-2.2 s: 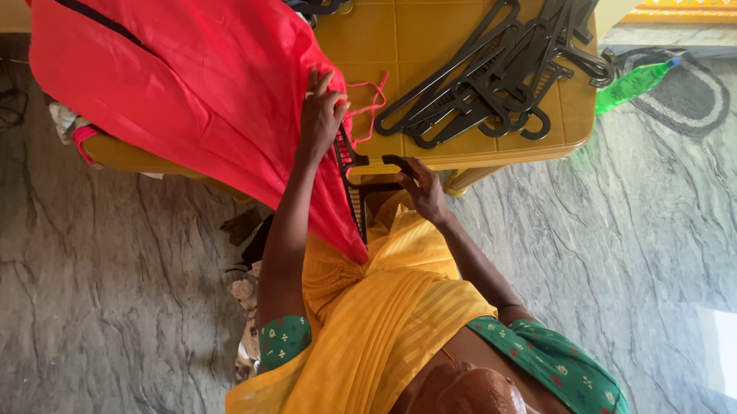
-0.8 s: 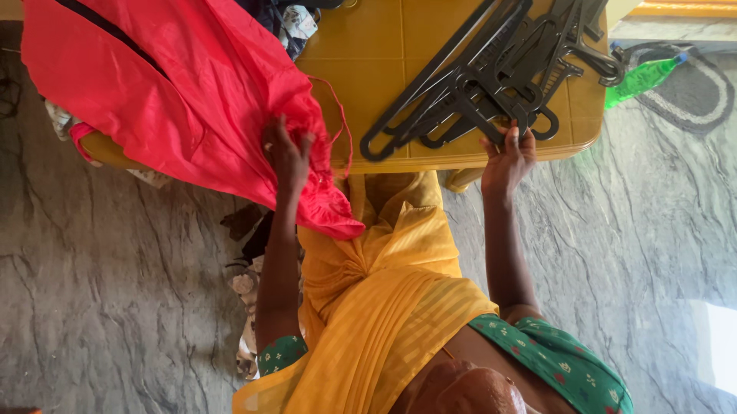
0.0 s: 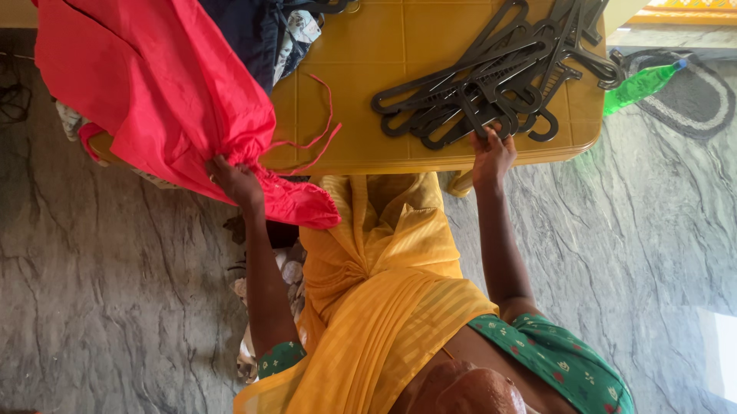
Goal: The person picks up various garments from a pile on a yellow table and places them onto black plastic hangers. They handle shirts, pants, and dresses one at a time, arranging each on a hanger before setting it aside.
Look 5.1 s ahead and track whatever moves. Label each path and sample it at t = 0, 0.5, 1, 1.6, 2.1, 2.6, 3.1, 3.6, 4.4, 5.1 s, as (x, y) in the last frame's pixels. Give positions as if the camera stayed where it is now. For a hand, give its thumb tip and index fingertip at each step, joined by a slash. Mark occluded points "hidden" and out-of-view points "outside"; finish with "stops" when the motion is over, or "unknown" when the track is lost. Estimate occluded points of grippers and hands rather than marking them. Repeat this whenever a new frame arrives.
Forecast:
red drawstring pants: (161, 103) (170, 192) (249, 302) stops
navy blue pants: (248, 34) (248, 34) (248, 34) (248, 34) (156, 13) (158, 55) (195, 108) (197, 117) (182, 114) (176, 115)
black plastic hanger: hidden hidden hidden hidden (286, 9) (286, 66) (329, 127) (343, 138) (319, 133) (320, 144)
left hand: (239, 169)/(223, 156) (261, 262)/(243, 264) (221, 238)/(202, 244) (253, 88)/(253, 89) (255, 87)/(260, 95) (265, 150)/(270, 155) (324, 220)/(331, 224) (341, 171)/(340, 170) (267, 152)/(260, 153) (286, 128)/(277, 122)
right hand: (492, 132)/(495, 127) (482, 146)/(510, 135) (424, 130)/(422, 118) (355, 146)/(350, 138) (357, 146)/(351, 135) (352, 142)/(353, 138) (370, 128)/(367, 109) (355, 139)/(351, 112) (360, 142)/(371, 110) (350, 140)/(343, 126)

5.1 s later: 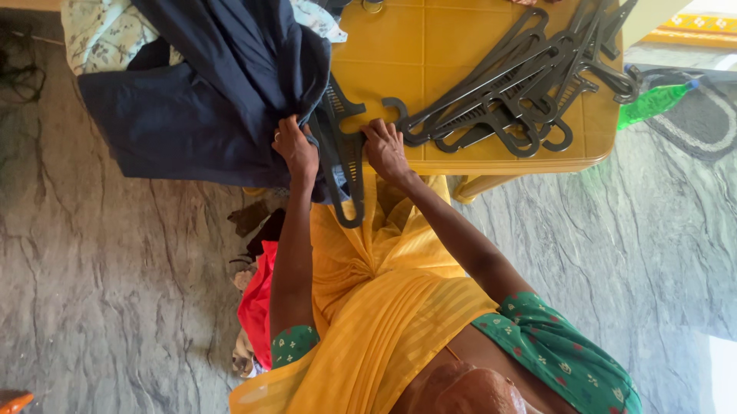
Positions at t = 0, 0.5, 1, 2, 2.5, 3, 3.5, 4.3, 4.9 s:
black plastic hanger: (339, 144) (345, 162) (367, 159) (506, 97) (471, 88) (471, 98) (471, 97) (484, 89) (490, 78)
right hand: (368, 142)/(363, 128) (371, 160)/(370, 150) (393, 154)/(390, 146) (480, 119)/(471, 119) (472, 120)/(478, 99) (482, 128)/(481, 110) (448, 134)/(455, 112) (425, 151)/(420, 142) (417, 159)/(423, 138)

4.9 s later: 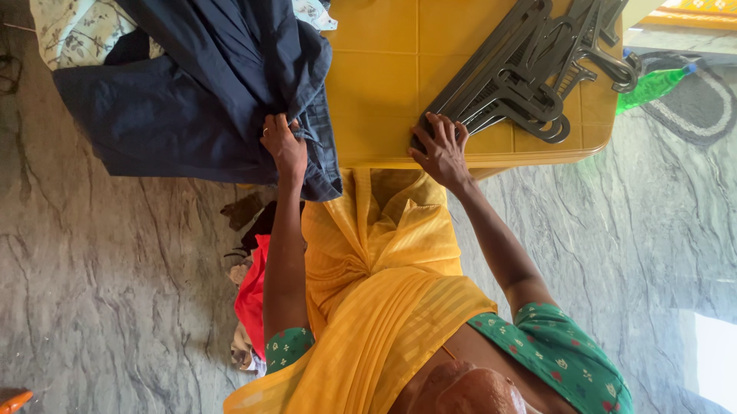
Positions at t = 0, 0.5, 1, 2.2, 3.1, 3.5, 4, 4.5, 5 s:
navy blue pants: (204, 99) (203, 99) (207, 97) (200, 127) (263, 229) stops
pale floral dress: (78, 31) (78, 31) (78, 31) (78, 31) (78, 31) (78, 31) (202, 41) (264, 96) (247, 122)
black plastic hanger: hidden hidden hidden hidden hidden hidden hidden (356, 50) (373, 131)
left hand: (295, 121)/(288, 118) (307, 115)/(290, 115) (306, 118)/(288, 106) (300, 252)/(290, 251) (251, 144)/(230, 139) (266, 86)/(230, 64) (282, 85)/(275, 82) (353, 172)/(348, 171) (393, 219)/(391, 217)
right hand: (410, 151)/(415, 129) (415, 143)/(417, 123) (418, 134)/(417, 118) (417, 128)/(418, 117) (418, 125)/(419, 115) stops

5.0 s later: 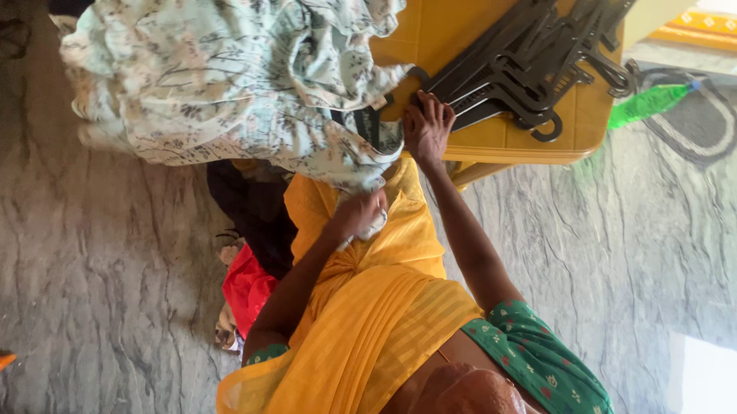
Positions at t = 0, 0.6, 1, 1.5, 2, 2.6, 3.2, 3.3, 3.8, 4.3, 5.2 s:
pale floral dress: (230, 92) (229, 64) (228, 66) (225, 77) (208, 92) (199, 93) (205, 93) (208, 93) (199, 98) (201, 94) (216, 91)
black plastic hanger: (366, 121) (374, 112) (368, 114) (366, 121) (331, 132) (327, 172) (363, 179) (383, 167) (481, 81) (504, 65) (504, 65)
left hand: (378, 210)/(377, 208) (373, 101)/(361, 72) (359, 101)/(352, 86) (359, 106)/(351, 99) (345, 68)/(343, 64) (323, 53)/(320, 52) (304, 50)/(307, 57) (308, 50)/(311, 55) (309, 57)/(302, 54) (315, 56)/(316, 59) (342, 171)/(344, 160)
right hand: (407, 114)/(410, 107) (413, 111)/(417, 99) (393, 90)/(408, 69) (413, 84)/(427, 68) (387, 119)/(389, 111) (382, 192)/(388, 188) (416, 216)/(417, 212) (434, 212)/(433, 211) (532, 145)/(521, 149) (507, 142)/(527, 136) (352, 150)/(383, 124)

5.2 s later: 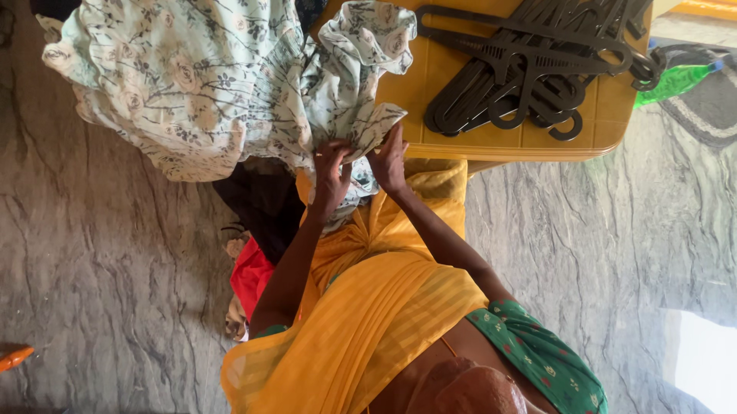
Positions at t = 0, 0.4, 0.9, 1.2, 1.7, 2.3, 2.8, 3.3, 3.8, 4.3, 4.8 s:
pale floral dress: (219, 86) (210, 90) (211, 96) (198, 101) (248, 238) (278, 221) stops
dark navy sweater: outside outside outside outside outside outside outside (151, 16) (194, 64) (298, 118) (306, 109)
left hand: (348, 162)/(350, 151) (287, 165)/(280, 159) (316, 171)/(307, 168) (277, 207)/(270, 211) (267, 242)/(233, 243) (220, 36)/(183, 17) (213, 52)/(193, 27) (212, 64)/(200, 49) (247, 110)/(240, 89) (377, 187)/(373, 162) (384, 190)/(383, 167)
right hand: (357, 140)/(388, 113) (357, 147)/(360, 142) (330, 222)/(322, 217) (356, 149)/(351, 147) (365, 126)/(364, 123) (361, 123)/(361, 121) (358, 121)/(359, 118) (363, 118)/(363, 115) (366, 104)/(366, 102) (408, 75)/(407, 56) (409, 77)/(402, 52)

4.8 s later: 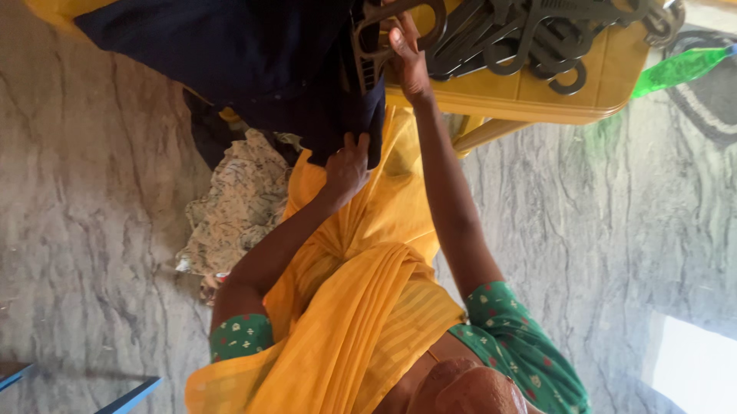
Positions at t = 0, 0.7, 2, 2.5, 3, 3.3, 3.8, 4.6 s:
dark navy sweater: (259, 63) (287, 17) outside (421, 23) outside outside outside outside
black plastic hanger: (366, 32) (358, 49) (365, 75) (376, 72) (395, 22) outside (490, 1) outside
left hand: (364, 163)/(364, 137) (334, 26)/outside (294, 11)/outside (292, 7)/(304, 6) (298, 5)/outside (298, 14)/outside (291, 22)/(291, 1) (275, 28)/(274, 3)
right hand: (396, 36)/(392, 5) (385, 29)/(371, 31) (396, 71)/(395, 66) (403, 74)/(400, 68) (444, 27)/(439, 23) outside outside (510, 26)/(521, 50)

